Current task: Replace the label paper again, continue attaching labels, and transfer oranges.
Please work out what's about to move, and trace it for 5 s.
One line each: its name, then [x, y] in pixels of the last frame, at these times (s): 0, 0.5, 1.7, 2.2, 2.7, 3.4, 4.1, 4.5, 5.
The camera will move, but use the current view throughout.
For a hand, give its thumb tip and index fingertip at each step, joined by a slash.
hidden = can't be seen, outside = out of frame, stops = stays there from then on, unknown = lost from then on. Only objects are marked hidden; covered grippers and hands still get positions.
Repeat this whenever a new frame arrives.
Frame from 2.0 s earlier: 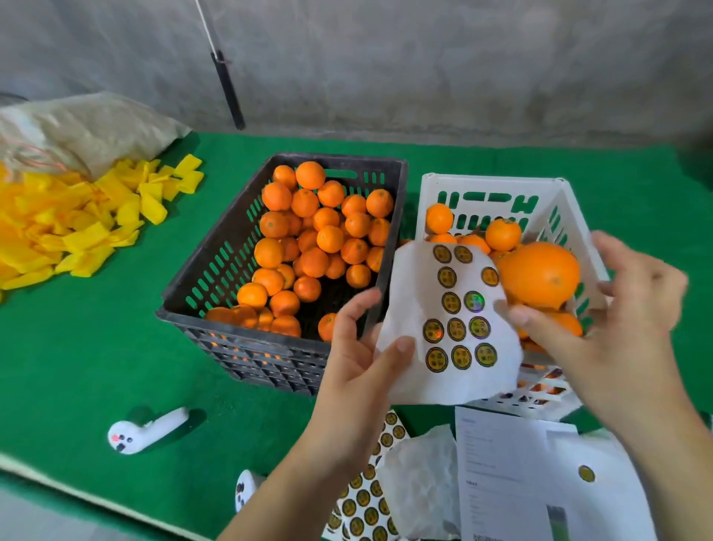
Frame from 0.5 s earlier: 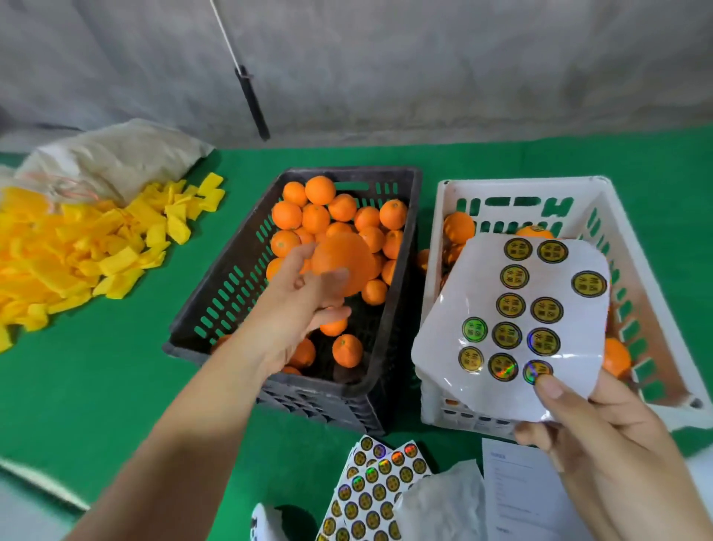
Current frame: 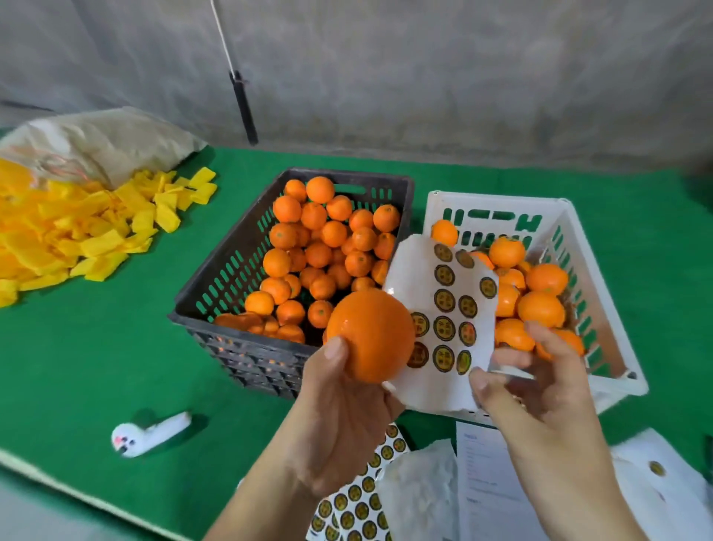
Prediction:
white sheet of round gold stickers: [442, 321] [383, 314] [366, 422] [387, 395] [423, 327] [466, 325] [395, 353] [391, 357] [346, 378]
orange: [370, 335] [350, 396] [386, 379] [410, 365] hidden hidden hidden hidden hidden
orange: [321, 313] [321, 313] [321, 313] [321, 313] [321, 313] [321, 320] [290, 348] [291, 364] [277, 379]
left hand: [372, 355]/[406, 315] [321, 471]/[386, 369] [333, 364]/[388, 367] [378, 371]/[403, 351] [364, 329]/[366, 277] [316, 321]/[337, 306] [269, 326]/[345, 327] [296, 348]/[372, 345] [287, 367]/[363, 343]
right hand: [474, 377]/[516, 322] [410, 391]/[409, 379] [351, 435]/[407, 331] [384, 404]/[439, 309] [440, 355]/[427, 367] [456, 352]/[463, 347] [401, 369]/[435, 294] [387, 390]/[500, 323] [379, 395]/[361, 411]

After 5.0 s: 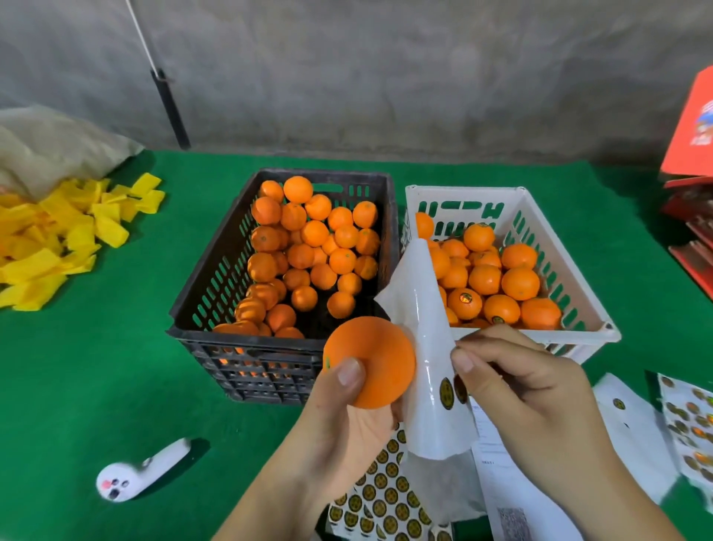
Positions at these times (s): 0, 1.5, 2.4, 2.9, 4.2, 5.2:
white sheet of round gold stickers: [429, 351] [445, 347] [437, 331] [421, 300] [390, 308] [374, 338]
orange: [369, 361] [413, 386] [492, 258] hidden hidden hidden
orange: hidden hidden hidden hidden [410, 405] [393, 400]
left hand: [386, 346]/[428, 320] [440, 398]/[428, 347] [430, 378]/[397, 296] [331, 302]/[336, 270] [417, 350]/[435, 340] [389, 357]/[406, 367]
right hand: [461, 362]/[447, 379] [432, 422]/[419, 340] [466, 293]/[518, 236] [442, 319]/[437, 289] [437, 343]/[444, 320] [416, 396]/[405, 366]

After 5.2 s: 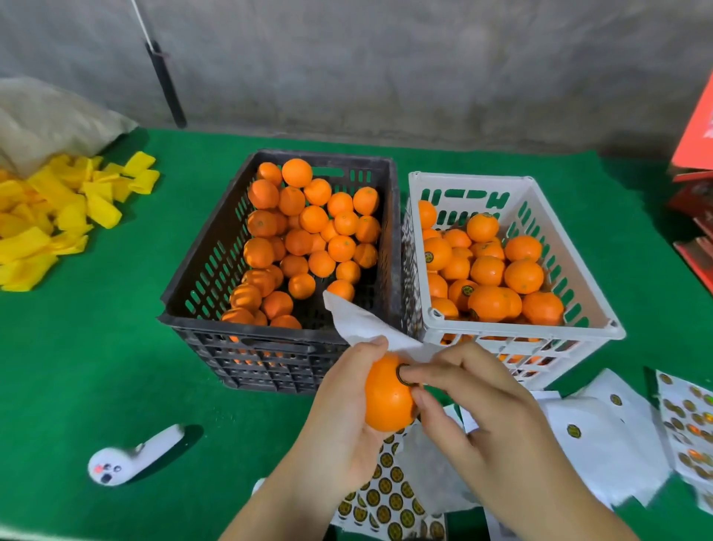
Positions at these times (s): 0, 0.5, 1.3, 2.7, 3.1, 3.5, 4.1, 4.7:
white sheet of round gold stickers: [373, 331] [396, 327] [428, 259] [435, 362] [469, 385] [434, 340] [430, 314] [443, 275]
orange: [390, 393] [395, 376] [507, 212] stops
orange: hidden hidden hidden [394, 377] [409, 395] [406, 367] [505, 251] hidden
left hand: [388, 351]/[405, 362] [373, 325]/[421, 338] [339, 263]/[356, 265] [427, 355]/[423, 349] [444, 378]/[435, 358] [398, 320]/[425, 329] [406, 324]/[409, 295] [298, 308]/[296, 298]
right hand: [416, 394]/[405, 362] [388, 419]/[400, 332] [465, 288]/[448, 266] [428, 349]/[439, 328] [501, 325]/[490, 339] [428, 391]/[424, 343] [485, 279]/[543, 212] [476, 295]/[461, 273]

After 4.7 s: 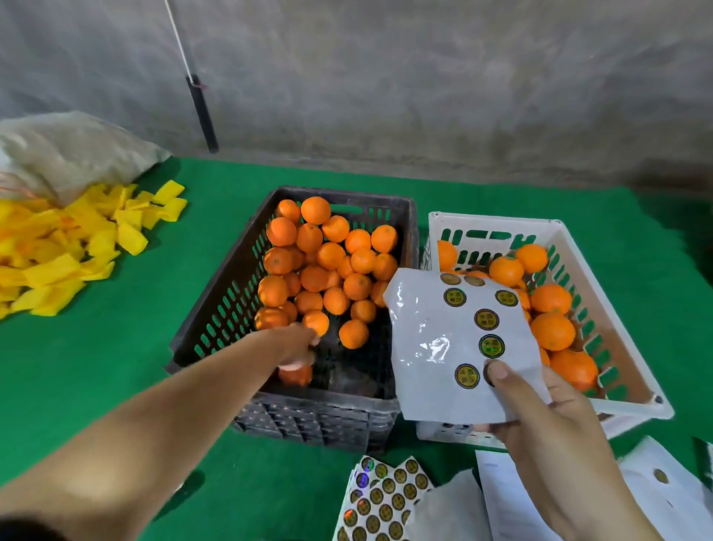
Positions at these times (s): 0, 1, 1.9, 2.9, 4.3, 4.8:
white sheet of round gold stickers: [463, 346] [492, 279] hidden hidden [518, 323] [447, 339]
left hand: [309, 353]/[308, 341] [455, 273]/[449, 245] unknown
right hand: [500, 375]/[484, 345] [525, 307]/[542, 247] unknown

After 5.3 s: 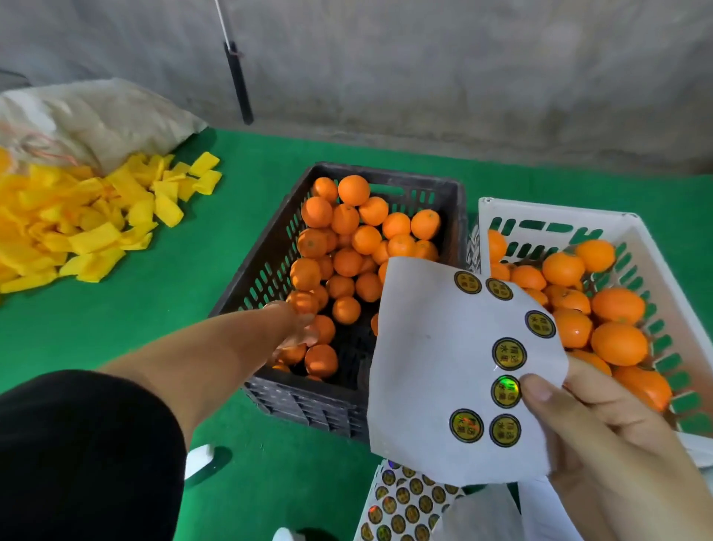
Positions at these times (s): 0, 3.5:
white sheet of round gold stickers: [462, 370] outside
left hand: [302, 349]/[300, 346] [487, 419]/[521, 410]
right hand: [531, 410]/[503, 345] outside/[568, 398]

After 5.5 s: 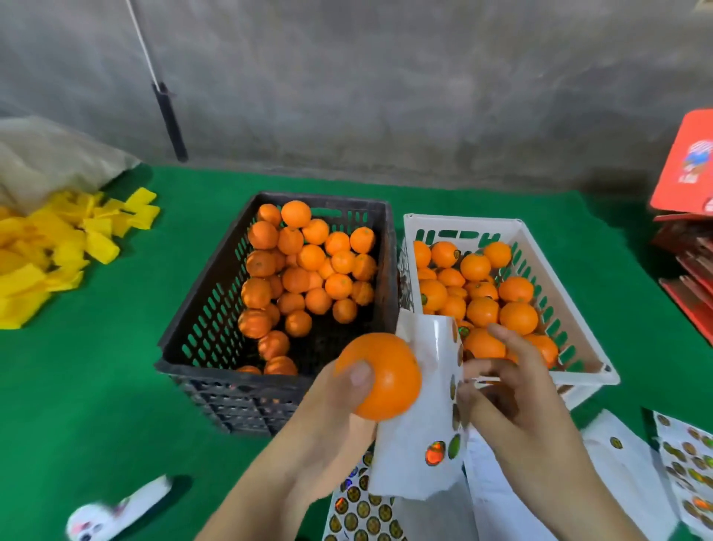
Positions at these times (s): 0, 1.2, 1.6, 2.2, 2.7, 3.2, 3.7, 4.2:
white sheet of round gold stickers: [423, 407] [425, 473] [432, 489] [444, 519] [401, 386] [434, 336] [439, 335] [441, 376]
orange: [379, 375] hidden hidden [434, 395] hidden hidden hidden hidden
orange: [297, 323] [297, 323] [297, 323] [297, 323] [297, 323] [321, 304] [336, 291] [403, 362]
right hand: [461, 388]/[477, 329] [476, 407]/[461, 396] [526, 359]/[525, 356] [409, 453]/[442, 346] [425, 391]/[410, 370] [463, 362]/[459, 328] [470, 355]/[470, 322] [459, 362]/[453, 339]

